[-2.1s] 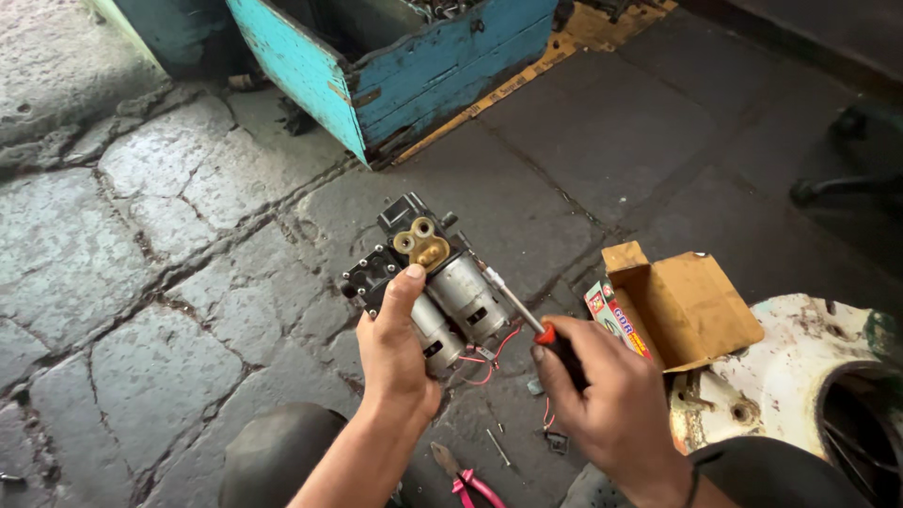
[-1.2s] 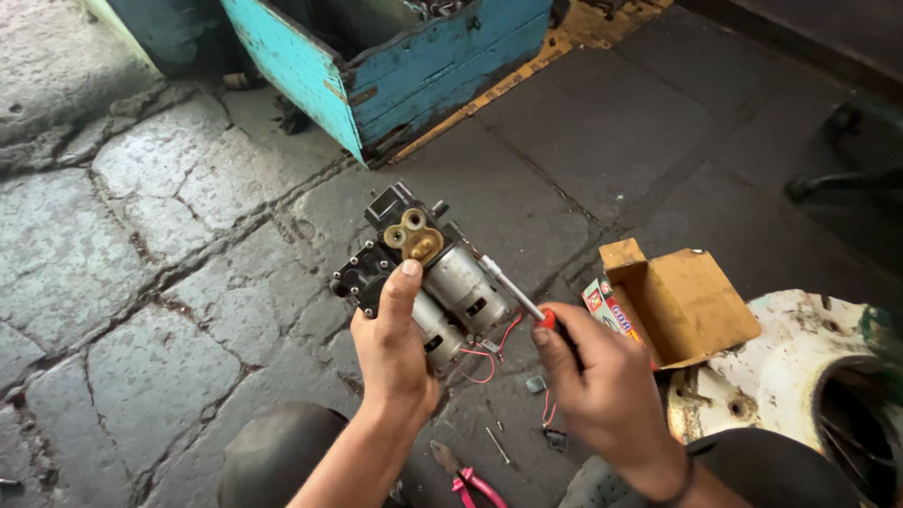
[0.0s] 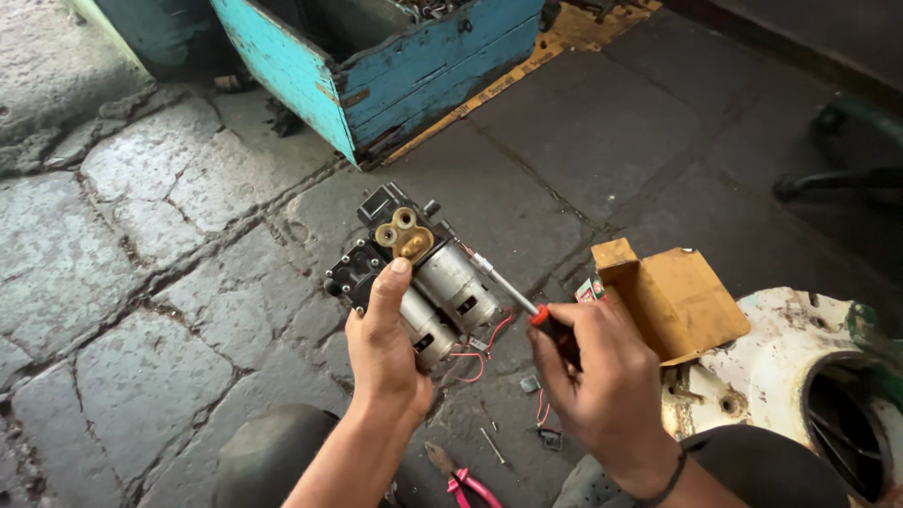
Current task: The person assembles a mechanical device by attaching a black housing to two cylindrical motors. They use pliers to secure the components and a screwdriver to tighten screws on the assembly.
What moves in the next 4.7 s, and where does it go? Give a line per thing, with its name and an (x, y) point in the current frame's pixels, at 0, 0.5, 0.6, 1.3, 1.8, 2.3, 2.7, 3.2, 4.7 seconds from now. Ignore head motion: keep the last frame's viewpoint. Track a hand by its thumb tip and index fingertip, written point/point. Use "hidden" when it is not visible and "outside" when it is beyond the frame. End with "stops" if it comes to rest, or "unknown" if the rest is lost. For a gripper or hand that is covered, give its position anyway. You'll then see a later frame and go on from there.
twin-motor pump assembly with black housing: (412, 279) (419, 282) (413, 281) (412, 281) (417, 284) (385, 370) (357, 421) (356, 439) (351, 447)
screwdriver with red and black handle: (540, 317) (534, 327) (533, 324) (533, 328) (539, 328) (525, 379) (490, 429) (486, 426) (485, 437)
left hand: (396, 263)/(410, 249) (408, 268)/(414, 256) (403, 268)/(411, 258) (399, 267)/(418, 261) (402, 271)/(424, 268) (354, 383)/(342, 354) (329, 417)/(304, 390) (329, 385)/(277, 377) (329, 354)/(314, 365)
right hand: (532, 333)/(551, 317) (545, 335)/(539, 336) (531, 342)/(542, 326) (535, 344)/(535, 332) (553, 323)/(541, 336) (522, 414)/(516, 395) (493, 456)/(491, 428) (492, 452)/(487, 402) (496, 427)/(486, 447)

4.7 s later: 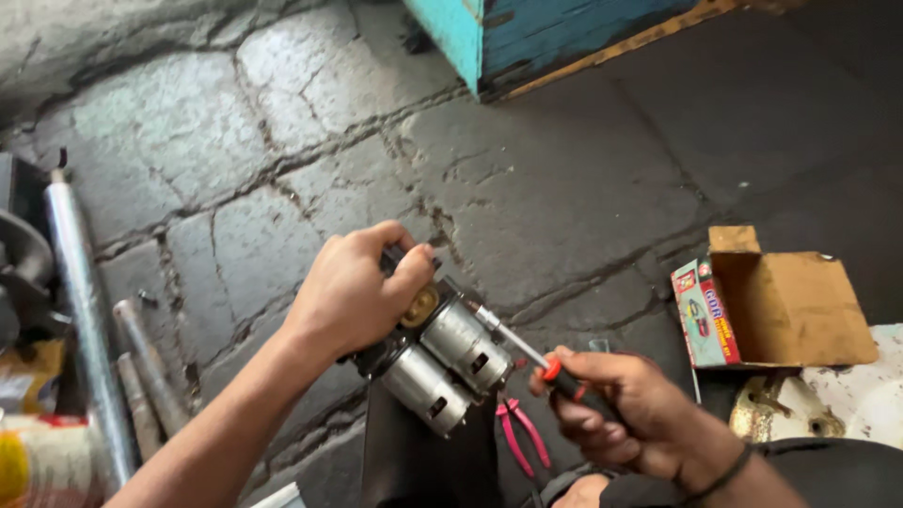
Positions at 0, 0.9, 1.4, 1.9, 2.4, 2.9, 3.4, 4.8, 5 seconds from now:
twin-motor pump assembly with black housing: (427, 339) (422, 326) (415, 330) (407, 327) (406, 327) (402, 326) (406, 326) (402, 316) (399, 317)
screwdriver with red and black handle: (552, 370) (538, 350) (537, 356) (529, 350) (524, 360) (525, 352) (529, 355) (522, 331) (522, 325)
left hand: (427, 250)/(409, 259) (414, 244)/(402, 255) (410, 246)/(392, 256) (400, 241)/(388, 253) (401, 239)/(386, 251) (395, 241)/(381, 254) (399, 237)/(387, 251) (389, 232)/(377, 246) (387, 233)/(378, 249)
right hand: (566, 363)/(550, 380) (543, 370)/(535, 361) (534, 373)/(536, 328) (536, 368)/(541, 344) (532, 377)/(529, 352) (533, 380)/(538, 344) (547, 359)/(537, 337) (544, 364)/(541, 326) (545, 359)/(524, 327)

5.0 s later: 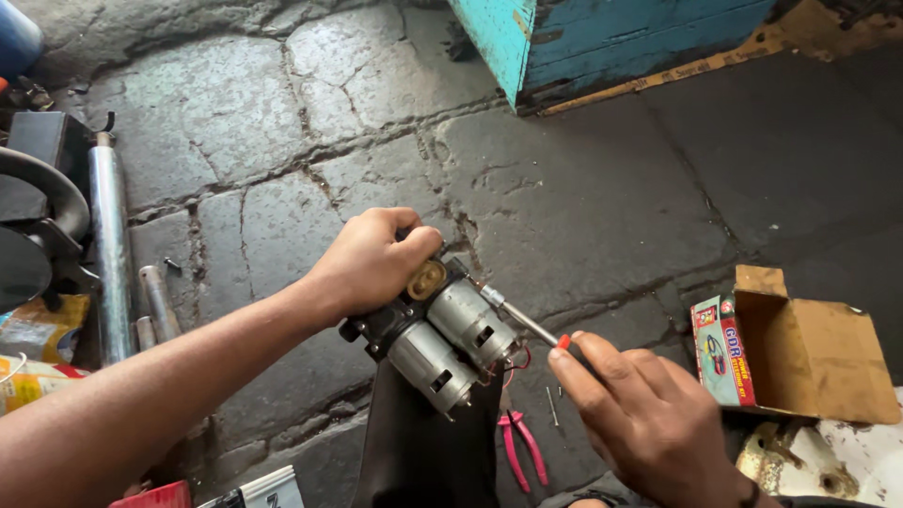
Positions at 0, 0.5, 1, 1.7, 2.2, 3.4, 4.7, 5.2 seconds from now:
twin-motor pump assembly with black housing: (433, 319) (431, 332) (428, 327) (427, 333) (419, 336) (429, 327) (426, 323) (421, 322)
screwdriver with red and black handle: (562, 344) (559, 362) (549, 373) (547, 378) (538, 370) (544, 363) (546, 357) (543, 355)
right hand: (580, 381)/(565, 346) (568, 393)/(568, 365) (578, 379)/(561, 380) (556, 409)/(552, 366) (551, 400)/(554, 365) (554, 387)/(553, 355) (564, 367)/(560, 359) (545, 371)/(557, 357)

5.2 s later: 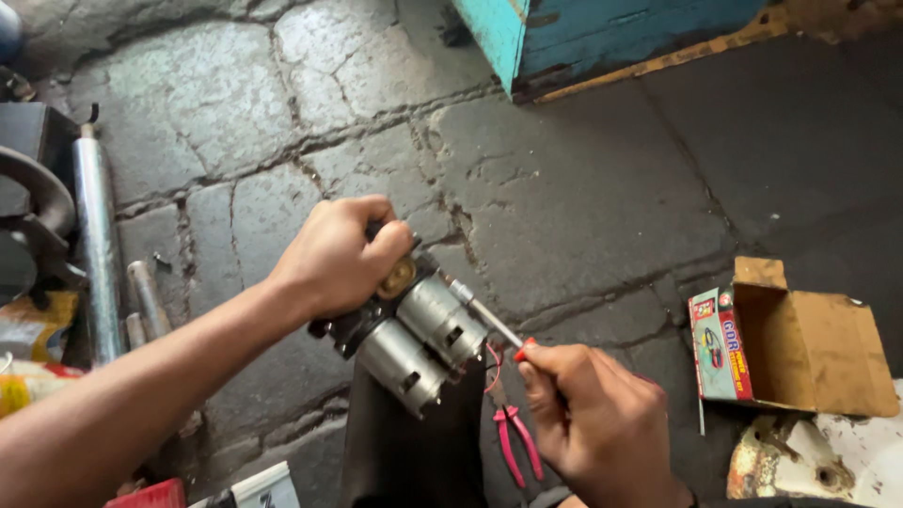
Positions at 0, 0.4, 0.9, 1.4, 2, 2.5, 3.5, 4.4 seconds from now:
twin-motor pump assembly with black housing: (402, 319) (405, 316) (401, 320) (402, 324) (401, 323) (399, 318) (402, 328) (328, 326)
screwdriver with red and black handle: (525, 350) (527, 336) (527, 342) (519, 350) (522, 356) (515, 341) (510, 349) (627, 295)
left hand: (401, 230)/(388, 242) (397, 225)/(390, 237) (400, 230)/(387, 245) (405, 234)/(389, 246) (403, 231)/(390, 242) (400, 226)/(385, 238) (399, 237)/(384, 249) (353, 234)/(341, 244)
right hand: (528, 366)/(539, 352) (545, 347)/(545, 336) (539, 375)/(512, 333) (519, 370)/(516, 330) (527, 370)/(511, 329) (529, 369)/(524, 331) (524, 376)/(516, 343) (622, 306)/(613, 294)

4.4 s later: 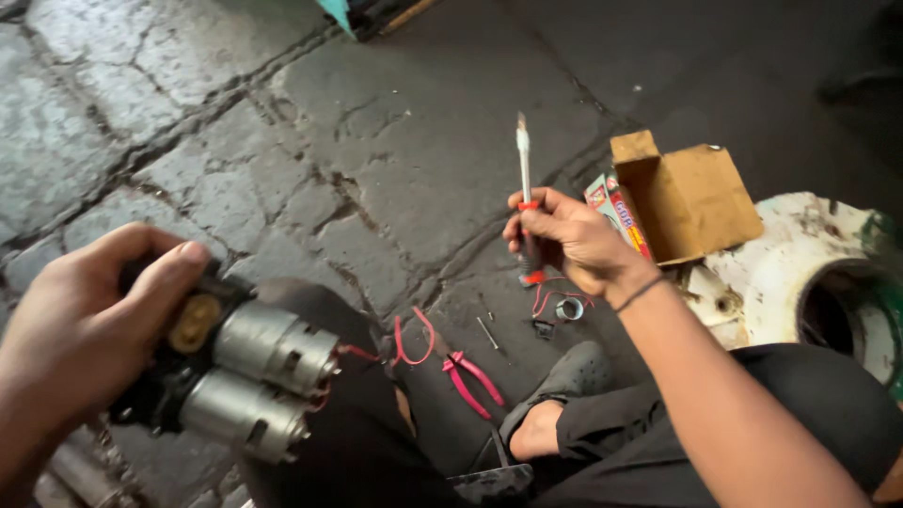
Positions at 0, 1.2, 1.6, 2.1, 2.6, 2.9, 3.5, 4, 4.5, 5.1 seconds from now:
twin-motor pump assembly with black housing: (219, 360) (228, 371) (234, 358) (245, 333) (270, 187) (426, 157) (424, 145) (423, 142) (435, 132) (476, 104)
screwdriver with red and black handle: (529, 209) (506, 296) (503, 298) (504, 297) (482, 287) (452, 306) hidden hidden (490, 275) (634, 202)
pink-handled pliers: (456, 363) (456, 363) (456, 363) (456, 363) (456, 363) (456, 363) (471, 347) (471, 346) (473, 360) (473, 360)
left hand: (201, 251)/(198, 265) (142, 356)/(120, 342) (158, 347)/(106, 318) (216, 287)/(164, 253) (168, 91)/(238, 158) (389, 78)/(396, 129) (378, 89)/(392, 134) (372, 87)/(391, 134) (371, 64)/(401, 104) (399, 97)/(466, 101)
right hand: (527, 221)/(516, 212) (503, 295)/(505, 296) (497, 301)/(505, 297) (494, 307)/(505, 302) (469, 300)/(469, 290) (438, 316)/(437, 312) (425, 336)/(425, 328) (424, 340)/(430, 341) (461, 277)/(467, 280) (596, 165)/(595, 181)

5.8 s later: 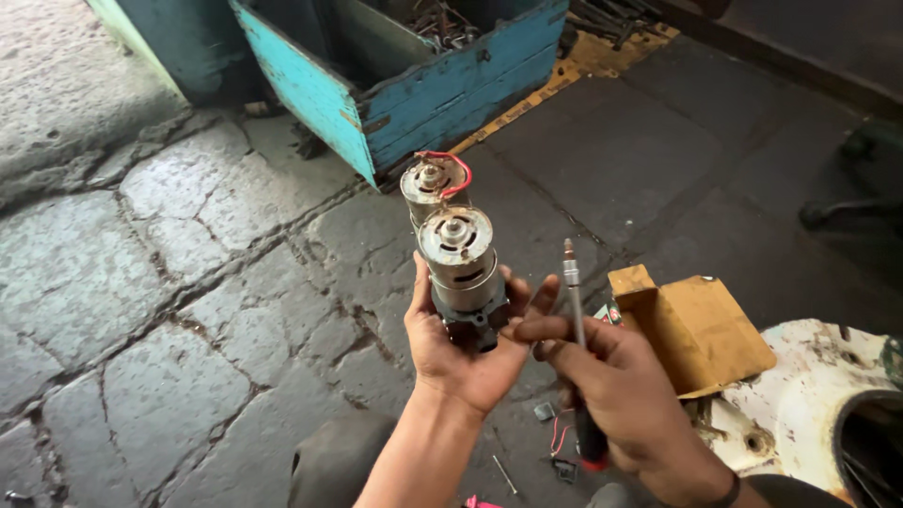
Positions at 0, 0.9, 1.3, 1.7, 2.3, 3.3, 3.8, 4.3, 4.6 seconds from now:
twin-motor pump assembly with black housing: (454, 254) (422, 249) (422, 243) (428, 242) (430, 241) (439, 243) (454, 244) (485, 252) (486, 252)
screwdriver with red and black handle: (583, 367) (529, 382) (554, 350) (542, 323) (535, 320) (555, 356) (556, 353) (578, 317) (563, 323)
long thin metal screw: hidden (485, 330) (516, 298) (502, 271) (501, 270) (519, 300) (500, 304) (512, 296) hidden
left hand: (415, 259)/(480, 259) (410, 258)/(463, 259) (408, 256)/(460, 257) (400, 254)/(470, 256) (393, 254)/(468, 250) (391, 258)/(456, 234) (395, 256)/(463, 243) (408, 254)/(465, 245) (405, 253)/(462, 245)
right hand: (545, 347)/(525, 339) (518, 369)/(495, 341) (520, 338)/(530, 326) (500, 315)/(498, 301) (499, 315)/(496, 299) (540, 294)/(523, 307) (531, 300)/(524, 313) (521, 297)/(527, 292) (507, 303)/(523, 295)

